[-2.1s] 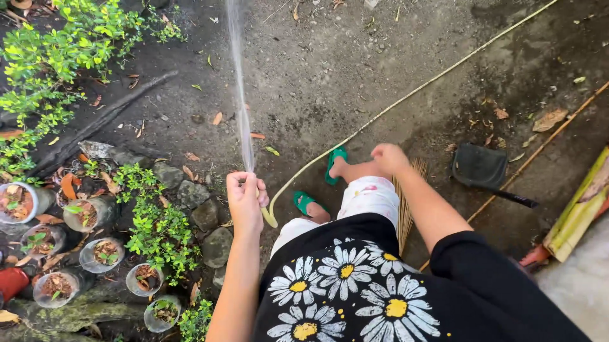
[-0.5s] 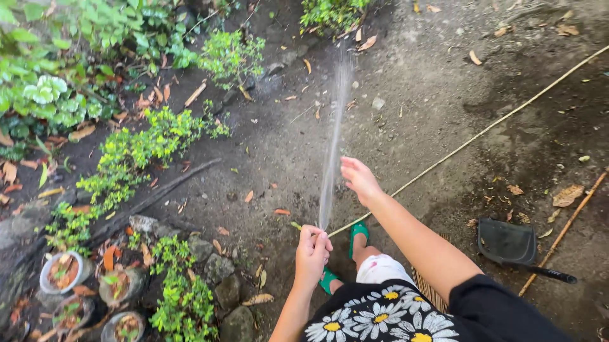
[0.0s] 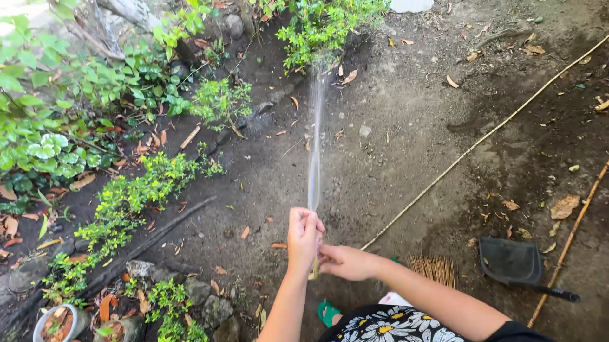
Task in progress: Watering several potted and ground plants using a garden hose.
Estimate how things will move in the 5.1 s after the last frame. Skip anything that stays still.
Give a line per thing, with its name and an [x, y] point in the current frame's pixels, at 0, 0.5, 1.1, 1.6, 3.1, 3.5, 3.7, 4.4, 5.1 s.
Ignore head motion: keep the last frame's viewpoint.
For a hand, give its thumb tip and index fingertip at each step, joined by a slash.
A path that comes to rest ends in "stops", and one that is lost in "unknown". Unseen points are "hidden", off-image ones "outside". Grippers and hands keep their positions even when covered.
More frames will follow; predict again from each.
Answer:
pale yellow garden hose: [314, 270] [381, 217] [373, 230] [381, 225] [409, 231] [375, 232] [377, 236] [407, 236] [390, 255]
left hand: [313, 215]/[312, 217] [372, 162]/[370, 158] [398, 177]/[396, 177] [407, 170]/[404, 171] [397, 185]/[395, 186] [415, 185]/[412, 186] [414, 183]/[412, 184] [393, 192]/[390, 192] [353, 218]/[354, 220]
right hand: [322, 266]/[317, 260] [381, 198]/[376, 198] [465, 147]/[454, 148] [474, 146]/[462, 147] [476, 149]/[463, 150] [472, 152]/[459, 154] [475, 152]/[461, 153] [465, 154]/[452, 157] [447, 162]/[435, 164]

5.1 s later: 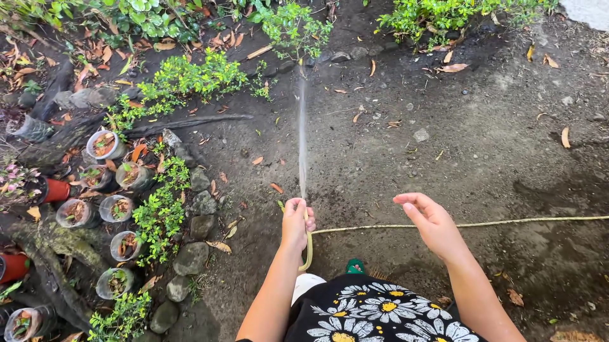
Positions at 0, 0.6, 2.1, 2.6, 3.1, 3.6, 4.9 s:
pale yellow garden hose: [309, 251] [312, 252] [325, 253] [327, 251] [326, 248] [319, 248] [289, 256]
left hand: [302, 200]/[302, 202] [307, 201]/[308, 203] [337, 208]/[335, 209] [347, 208]/[345, 208] [345, 207]/[344, 206] [322, 199]/[322, 199] [266, 208]/[269, 209]
right hand: [406, 207]/[397, 201] [405, 206]/[396, 201] [422, 215]/[412, 209] [422, 215]/[413, 209] [420, 212]/[410, 206] [418, 212]/[409, 206] [380, 202]/[370, 196]

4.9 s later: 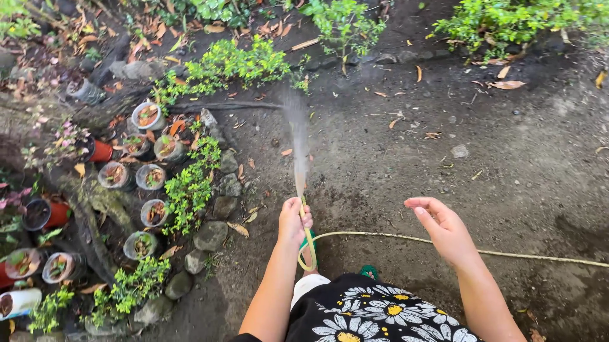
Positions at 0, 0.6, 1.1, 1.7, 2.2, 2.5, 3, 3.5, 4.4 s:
pale yellow garden hose: [311, 249] [296, 245] [263, 227] [243, 209] [238, 218] [241, 231] [256, 241] [261, 242] [277, 268]
left hand: [296, 198]/[298, 200] [268, 201]/[270, 202] [240, 185]/[243, 185] [208, 166]/[211, 168] [192, 184]/[195, 185] [203, 196]/[207, 197] [219, 205]/[222, 206] [223, 210]/[226, 211] [227, 245]/[229, 244]
right hand: [418, 211]/[408, 204] [402, 207]/[393, 202] [344, 178]/[338, 174] [329, 176]/[324, 171] [320, 173]/[314, 169] [326, 169]/[318, 166] [338, 168]/[330, 165] [345, 168]/[336, 166] [331, 175]/[323, 175]

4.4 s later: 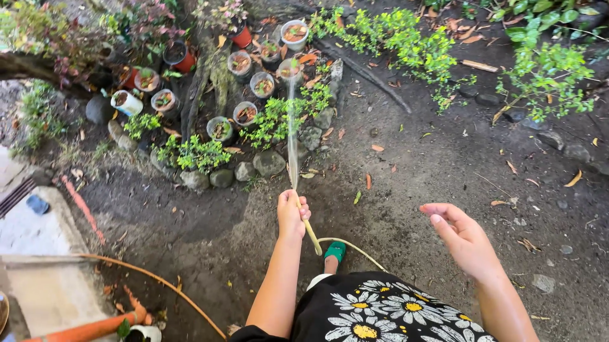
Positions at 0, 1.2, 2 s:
pale yellow garden hose: [314, 240] [320, 235] [300, 241]
left hand: [292, 191]/[294, 192] [309, 185]/[311, 188] [257, 203]/[259, 204]
right hand: [433, 218]/[423, 210] [426, 220]/[418, 210] [403, 213]/[395, 208]

